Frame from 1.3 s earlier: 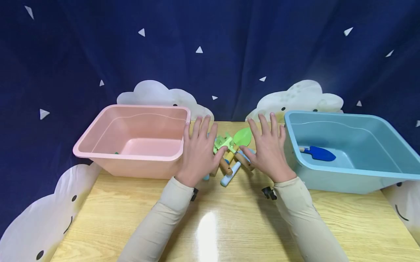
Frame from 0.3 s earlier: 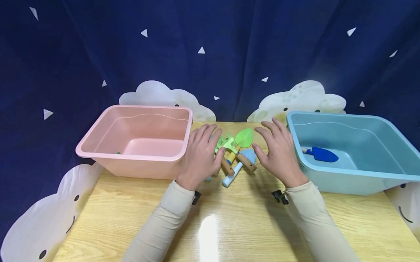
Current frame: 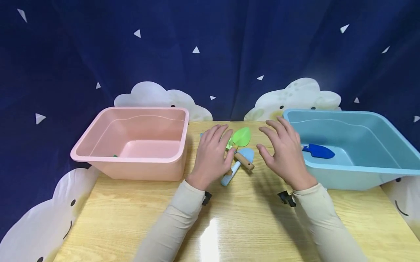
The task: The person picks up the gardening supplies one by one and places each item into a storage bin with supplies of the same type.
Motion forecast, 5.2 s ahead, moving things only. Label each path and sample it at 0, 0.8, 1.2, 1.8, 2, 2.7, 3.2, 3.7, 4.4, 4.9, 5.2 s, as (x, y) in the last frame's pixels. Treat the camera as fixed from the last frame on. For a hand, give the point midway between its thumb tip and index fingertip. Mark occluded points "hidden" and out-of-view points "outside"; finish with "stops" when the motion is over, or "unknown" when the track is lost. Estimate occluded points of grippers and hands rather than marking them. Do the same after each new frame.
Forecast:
green rake with wooden handle: (216, 157) (216, 157) (216, 157) (216, 157) (216, 157) (216, 157) (216, 157) (207, 145) (205, 145) stops
green rake with wooden handle: (237, 154) (237, 154) (237, 154) (237, 154) (237, 154) (237, 154) (233, 152) (221, 145) (218, 145) (217, 148) (217, 148)
green rake with wooden handle: hidden (216, 159) (216, 159) (216, 159) (216, 159) (216, 159) (216, 159) (224, 146) (222, 146) stops
left hand: (234, 139) (260, 145) (272, 158) (282, 168) (281, 168) (281, 168) (260, 176) (233, 167) (222, 167) (234, 175) (241, 175)
right hand: (261, 137) (316, 146) (368, 155) (357, 170) stops

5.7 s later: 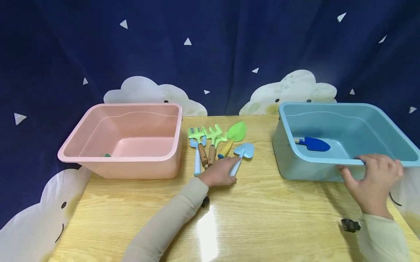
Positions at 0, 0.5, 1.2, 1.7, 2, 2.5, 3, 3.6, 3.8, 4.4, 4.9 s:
light blue toy shovel: (240, 158) (243, 159) (247, 160) (247, 161) (247, 160) (249, 158) (253, 144) (254, 126) (253, 122) (258, 105) (265, 91)
left hand: (240, 167) (244, 165) (247, 165) (247, 165) (247, 165) (248, 164) (252, 151) (252, 135) (250, 130) (256, 114) (264, 100)

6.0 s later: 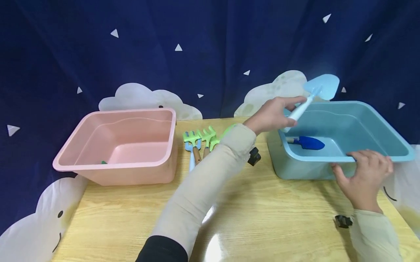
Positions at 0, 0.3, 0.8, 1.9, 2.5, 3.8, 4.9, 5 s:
light blue toy shovel: (310, 100) (319, 108) (321, 114) (307, 148) stops
green trowel with yellow handle: (227, 132) (227, 132) (227, 132) (227, 132) (227, 132) (227, 132) (220, 143) (220, 143)
left hand: (304, 111) (313, 119) (314, 124) (316, 118) (263, 111) (218, 135) (226, 151) (227, 151)

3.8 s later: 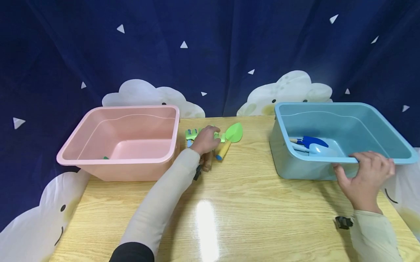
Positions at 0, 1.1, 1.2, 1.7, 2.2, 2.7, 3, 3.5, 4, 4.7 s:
green trowel with yellow handle: (229, 141) (229, 142) (229, 142) (232, 144) (231, 142) (231, 146) (232, 148) (231, 148) (232, 147) (237, 132)
left hand: (221, 134) (229, 150) (230, 150) (230, 149) (229, 149) (229, 151) (232, 152) (234, 152) (235, 151) (241, 140)

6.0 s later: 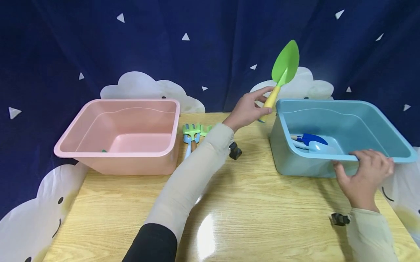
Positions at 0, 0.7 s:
green trowel with yellow handle: (280, 82) (302, 71)
left hand: (275, 100) (295, 88)

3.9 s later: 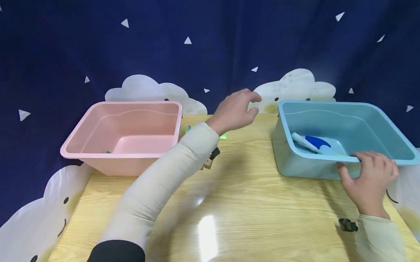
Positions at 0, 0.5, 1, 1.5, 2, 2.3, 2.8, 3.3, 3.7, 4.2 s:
left hand: (260, 105) (207, 129) (149, 145) (142, 153) stops
right hand: (350, 159) (352, 160) (351, 157) (330, 154) (295, 157) (282, 157) (261, 160) (245, 161) (225, 159) (215, 154)

